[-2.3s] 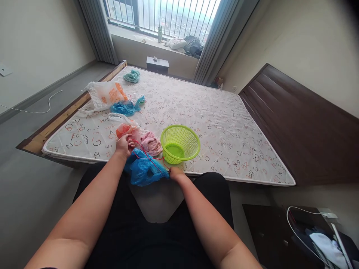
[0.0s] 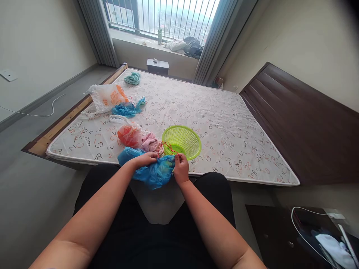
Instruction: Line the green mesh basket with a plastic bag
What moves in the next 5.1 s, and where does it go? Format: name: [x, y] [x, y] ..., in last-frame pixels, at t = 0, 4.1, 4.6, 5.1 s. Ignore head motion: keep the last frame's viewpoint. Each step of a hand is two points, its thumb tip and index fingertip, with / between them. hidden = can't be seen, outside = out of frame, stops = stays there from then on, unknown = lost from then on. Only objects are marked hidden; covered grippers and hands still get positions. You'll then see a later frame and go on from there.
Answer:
blue plastic bag with red drawstring: [150, 170] [164, 162] [145, 149] [131, 152]
left hand: [159, 163]/[160, 161] [145, 146]/[145, 154] [107, 131]/[115, 131] [109, 138]/[96, 140]

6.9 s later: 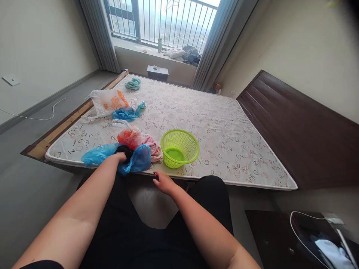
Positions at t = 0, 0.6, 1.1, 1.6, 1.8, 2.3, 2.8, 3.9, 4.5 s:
blue plastic bag with red drawstring: [119, 158] [119, 158] [119, 156] [131, 163] [132, 165] [123, 159] [125, 161] [142, 172] [150, 175]
black plastic bag: hidden [124, 150] [120, 151] [134, 167] [140, 166] [141, 171] [149, 175] [125, 145] [119, 149]
right hand: [153, 181]/[152, 173] [154, 185]/[152, 179] [154, 186]/[152, 182] [155, 181]/[154, 178] [155, 175]/[160, 168] [156, 174]/[163, 168] [153, 175]/[155, 169] [156, 174]/[155, 175] [158, 163]/[162, 154]

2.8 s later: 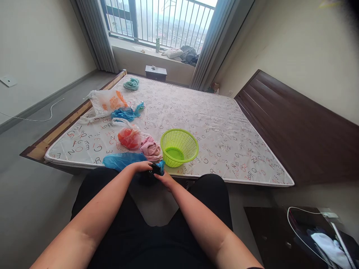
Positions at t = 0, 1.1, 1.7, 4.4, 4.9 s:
blue plastic bag with red drawstring: [126, 161] [142, 171] [151, 174] [149, 179] [136, 170]
black plastic bag: [149, 174] [125, 145] [119, 148] stops
left hand: [151, 172]/[154, 171] [121, 145]/[111, 142] [164, 153]/[160, 157] [161, 170]/[167, 161] unknown
right hand: [153, 174]/[155, 169] [156, 173]/[156, 174] [158, 162]/[161, 153] unknown

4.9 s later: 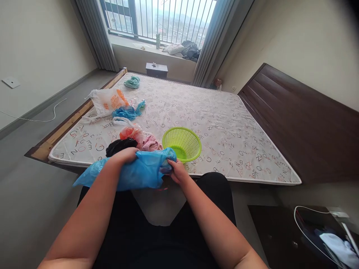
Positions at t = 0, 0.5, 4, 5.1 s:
blue plastic bag with red drawstring: [137, 170] [138, 175] [113, 146] [113, 146]
green mesh basket: [182, 144] [182, 144] [183, 146] [198, 144]
white plastic bag with orange print: [130, 131] [130, 131] [136, 128] [160, 172]
right hand: [167, 159]/[166, 157] [150, 177]/[156, 155] [190, 156]/[193, 157] [169, 173]/[167, 163]

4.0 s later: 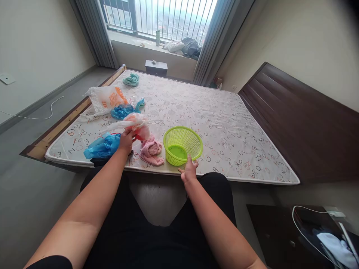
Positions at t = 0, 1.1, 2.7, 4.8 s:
green mesh basket: [183, 146] [198, 144] stops
white plastic bag with orange print: [135, 127] [159, 172] [163, 169] [176, 181]
left hand: [136, 131]/[134, 130] [158, 162]/[158, 163] [161, 163]/[163, 154] [178, 158]/[172, 166]
right hand: [190, 156]/[193, 157] [168, 174]/[166, 163] [176, 164]/[178, 157] unknown

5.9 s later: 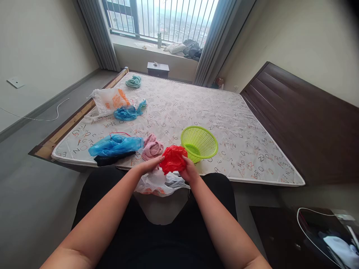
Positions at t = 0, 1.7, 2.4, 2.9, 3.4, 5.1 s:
white plastic bag with orange print: [158, 182] [154, 183] [154, 181] [156, 166] [169, 152] [130, 141]
red plastic bag: [174, 159] [117, 143] [122, 147] stops
left hand: [166, 157]/[166, 160] [116, 144]/[108, 138] [133, 151]/[124, 143] [148, 146]/[148, 144] [149, 148]/[149, 144] [101, 137]/[100, 137]
right hand: [181, 155]/[175, 153] [164, 178]/[163, 180] [165, 177]/[164, 179] [171, 163]/[170, 164] [183, 154]/[182, 151] [173, 165]/[172, 158]

